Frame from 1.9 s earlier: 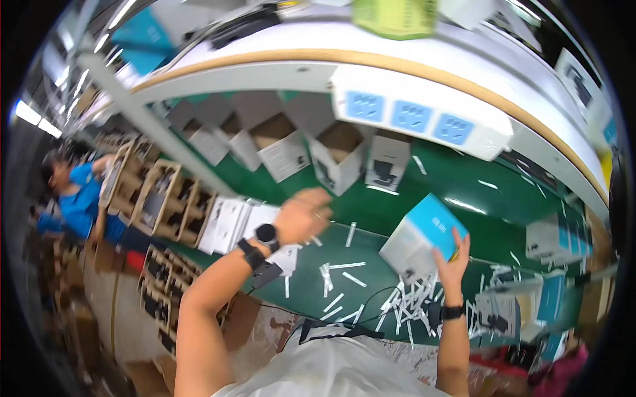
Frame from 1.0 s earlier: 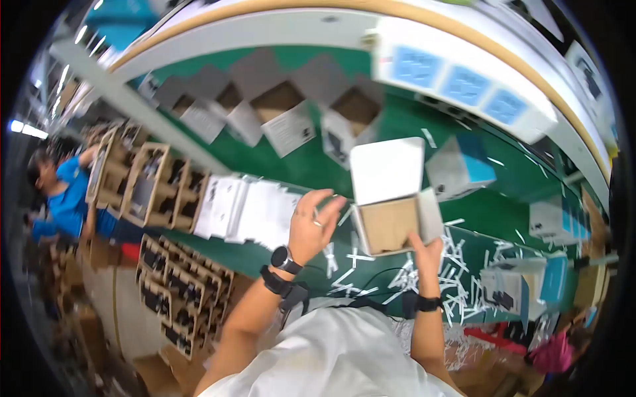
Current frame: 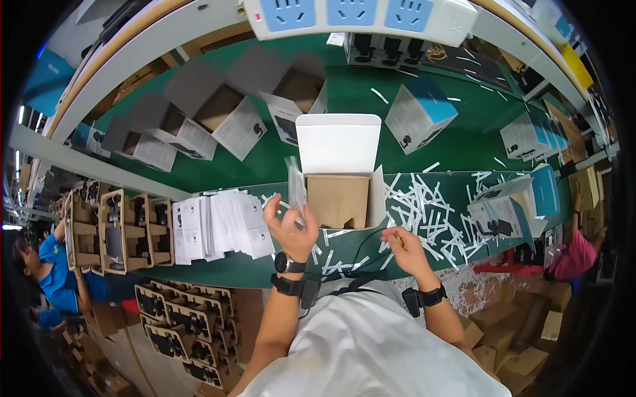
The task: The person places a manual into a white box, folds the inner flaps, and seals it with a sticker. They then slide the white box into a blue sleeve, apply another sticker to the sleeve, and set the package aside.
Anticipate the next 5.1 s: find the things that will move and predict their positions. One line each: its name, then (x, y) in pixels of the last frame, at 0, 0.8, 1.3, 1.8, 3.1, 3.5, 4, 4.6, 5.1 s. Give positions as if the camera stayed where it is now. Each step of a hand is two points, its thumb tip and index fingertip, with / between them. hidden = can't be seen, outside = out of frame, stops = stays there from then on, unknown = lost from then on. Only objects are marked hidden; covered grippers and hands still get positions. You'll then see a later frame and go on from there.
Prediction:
white product box with blue lid: (339, 194) (351, 190) (340, 190) (343, 189) (330, 202) (329, 203) (337, 198) stops
small yellow hand tool: (399, 241) (394, 214) (389, 193) hidden (346, 207) (337, 211) (418, 202) hidden hidden
left hand: (307, 209)/(294, 206) (366, 225)/(348, 186) (361, 229)/(355, 195) (356, 231)/(350, 215) (345, 231)/(337, 202) (343, 234)/(335, 203) (339, 223)/(314, 192) (322, 232)/(322, 208) (321, 238)/(326, 212)
right hand: (387, 239)/(385, 235) (382, 215)/(369, 207) (380, 188)/(385, 183) (315, 184)/(322, 179) (337, 214)/(340, 205) (329, 216)/(334, 209) (392, 211)/(403, 183) (362, 227)/(365, 209) (364, 230)/(356, 216)

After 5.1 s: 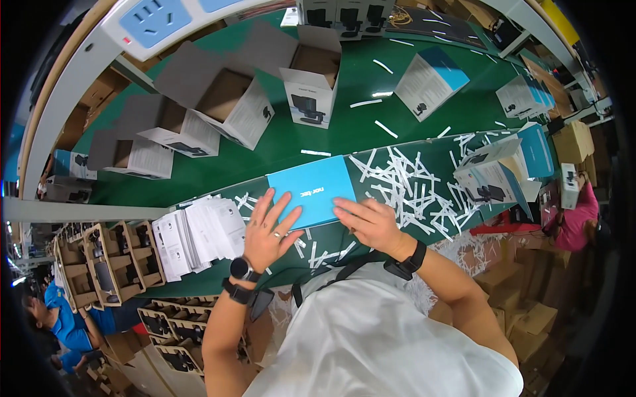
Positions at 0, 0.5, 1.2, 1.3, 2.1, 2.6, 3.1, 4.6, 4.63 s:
white product box with blue lid: (312, 193) (305, 186) (373, 143) (396, 108) (442, 79) stops
white product box with blue lid: (311, 86) (311, 86) (311, 86) (311, 86) (329, 175) (307, 193) (314, 190) stops
white paper manual: hidden hidden hidden hidden (222, 228) (253, 232) hidden hidden hidden
small yellow hand tool: hidden (357, 200) hidden hidden hidden hidden (383, 222) (281, 194) (278, 196)
left hand: (303, 234)/(303, 208) (317, 221)/(314, 194) (283, 183)/(289, 147) (302, 126)/(317, 93) (225, 221)/(207, 221) (247, 246)/(232, 244) (286, 217)/(257, 195) (327, 232)/(328, 212) (326, 233)/(327, 212)
right hand: (348, 220)/(336, 207) (340, 220)/(331, 183) (390, 159)/(399, 123) (404, 115)/(425, 92) (360, 194)/(366, 182) (395, 210)/(389, 202) (356, 228)/(355, 196) (269, 197)/(280, 187) (263, 204)/(275, 191)

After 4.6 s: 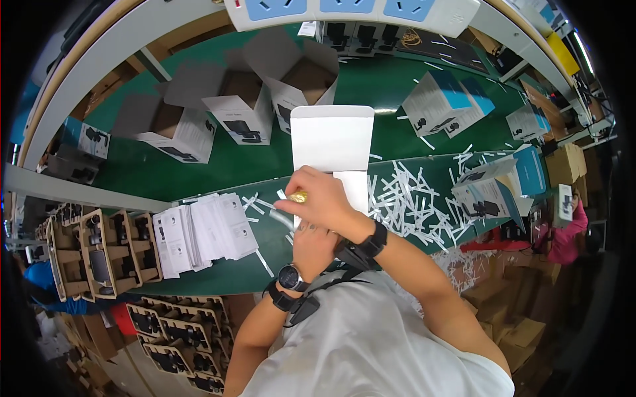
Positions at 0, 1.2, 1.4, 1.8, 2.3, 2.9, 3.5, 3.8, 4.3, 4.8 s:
white product box with blue lid: (331, 194) (328, 202) (330, 202) (327, 200) (318, 200) (314, 199) (358, 188) (431, 108) (436, 104) (436, 104)
white product box with blue lid: (302, 91) (302, 91) (302, 91) (302, 91) (302, 91) (302, 91) (302, 91) (379, 81) (347, 197) (361, 198)
small yellow hand tool: (297, 198) (327, 212) (333, 215) (422, 191) (366, 235) (348, 246) hidden hidden hidden hidden
left hand: (337, 238)/(340, 217) (323, 239)/(325, 225) (324, 238)/(325, 226) (309, 227)/(298, 199) (303, 235)/(302, 217) (311, 235)/(311, 211) (303, 227)/(323, 185) (335, 91)/(352, 74) (257, 215)/(242, 200) (200, 217)/(193, 219)
right hand: (282, 204)/(294, 192) (322, 214)/(330, 208) (321, 223)/(331, 210) (402, 199)/(417, 178) (350, 228)/(353, 217) (346, 241)/(339, 227) (367, 224)/(365, 186) (421, 119)/(444, 108) (374, 195)/(376, 185) (347, 210)/(364, 196)

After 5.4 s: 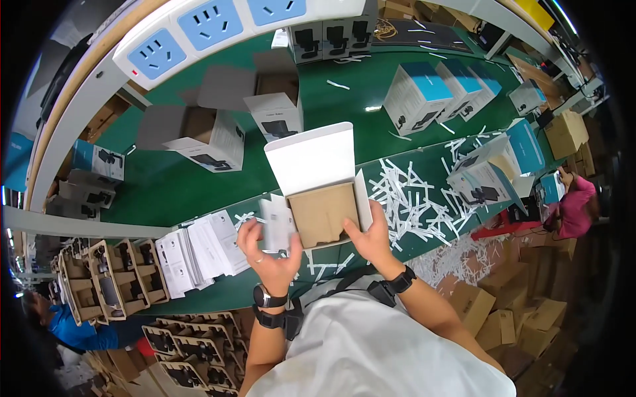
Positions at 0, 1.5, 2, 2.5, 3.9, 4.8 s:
white product box with blue lid: (322, 206) (313, 207) (319, 205) (325, 200) (319, 219) (319, 218)
small yellow hand tool: hidden (325, 205) (308, 209) (292, 212) hidden (372, 245)
left hand: (290, 235)/(256, 221) (337, 244)/(333, 222) (337, 243)/(333, 234) (336, 250)/(333, 236) (317, 256)/(312, 247) (312, 250)/(297, 225)
right hand: (349, 219)/(364, 202) (312, 201)/(321, 199) (292, 204)/(299, 197) (280, 221)/(288, 207) (307, 240)/(307, 233) (355, 247)/(357, 220)

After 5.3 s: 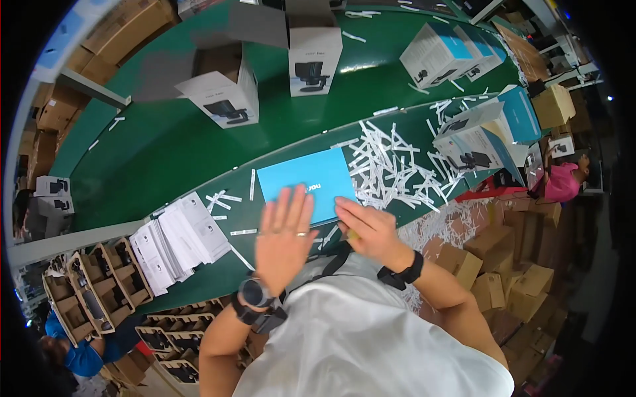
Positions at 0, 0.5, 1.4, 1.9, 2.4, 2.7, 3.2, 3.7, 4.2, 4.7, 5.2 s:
white product box with blue lid: (307, 188) (326, 177) (438, 53) (445, 54) stops
white product box with blue lid: (314, 57) (314, 57) (335, 57) (339, 161) (339, 161) (339, 161) (339, 161) (339, 161) (327, 165) (344, 167) (349, 165)
white paper manual: hidden hidden hidden hidden hidden hidden hidden (188, 225) (210, 252) hidden hidden
small yellow hand tool: (351, 233) (349, 189) (385, 137) (402, 111) hidden hidden hidden hidden hidden (407, 187) (401, 173)
left hand: (313, 235)/(308, 198) (303, 221)/(294, 166) (292, 81)/(304, 74) (238, 209)/(233, 190) (218, 299)/(212, 296) (222, 289)/(215, 285) (236, 279)/(234, 276) (195, 219)/(179, 221) (218, 256)/(185, 247) (308, 208)/(272, 180) (318, 194)/(296, 169)
right hand: (347, 222)/(342, 206) (327, 220)/(317, 171) (412, 64)/(434, 59) (388, 97)/(388, 89) (431, 29)/(445, 24) (421, 34)/(430, 27) (444, 29)/(445, 22) (465, 82)/(450, 76) (365, 174)/(371, 162) (382, 191)/(386, 161) (375, 203)/(363, 176)

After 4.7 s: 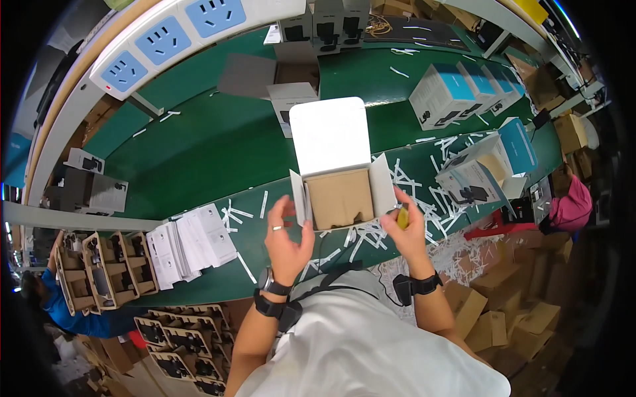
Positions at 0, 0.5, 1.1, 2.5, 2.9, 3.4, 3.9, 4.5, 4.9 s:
white product box with blue lid: (340, 193) (343, 191) (345, 191) (338, 202) (339, 195) (329, 205) (329, 209) (331, 203) (334, 203)
small yellow hand tool: (402, 217) (398, 204) (392, 189) (377, 156) (313, 200) (346, 213) (331, 224) (383, 241) (371, 246)
left hand: (311, 226)/(283, 198) (320, 216)/(304, 191) (351, 230)/(358, 200) (355, 235)/(354, 203) (357, 239)/(354, 214) (337, 238)/(337, 212) (333, 241)/(332, 221) (323, 235)/(321, 211) (330, 242)/(337, 210)
right hand: (378, 219)/(386, 193) (369, 228)/(362, 203) (383, 186)/(387, 180) (394, 154)/(390, 152) (307, 199)/(315, 189) (335, 217)/(334, 209) (317, 238)/(324, 225) (366, 238)/(371, 216) (365, 239)/(361, 225)

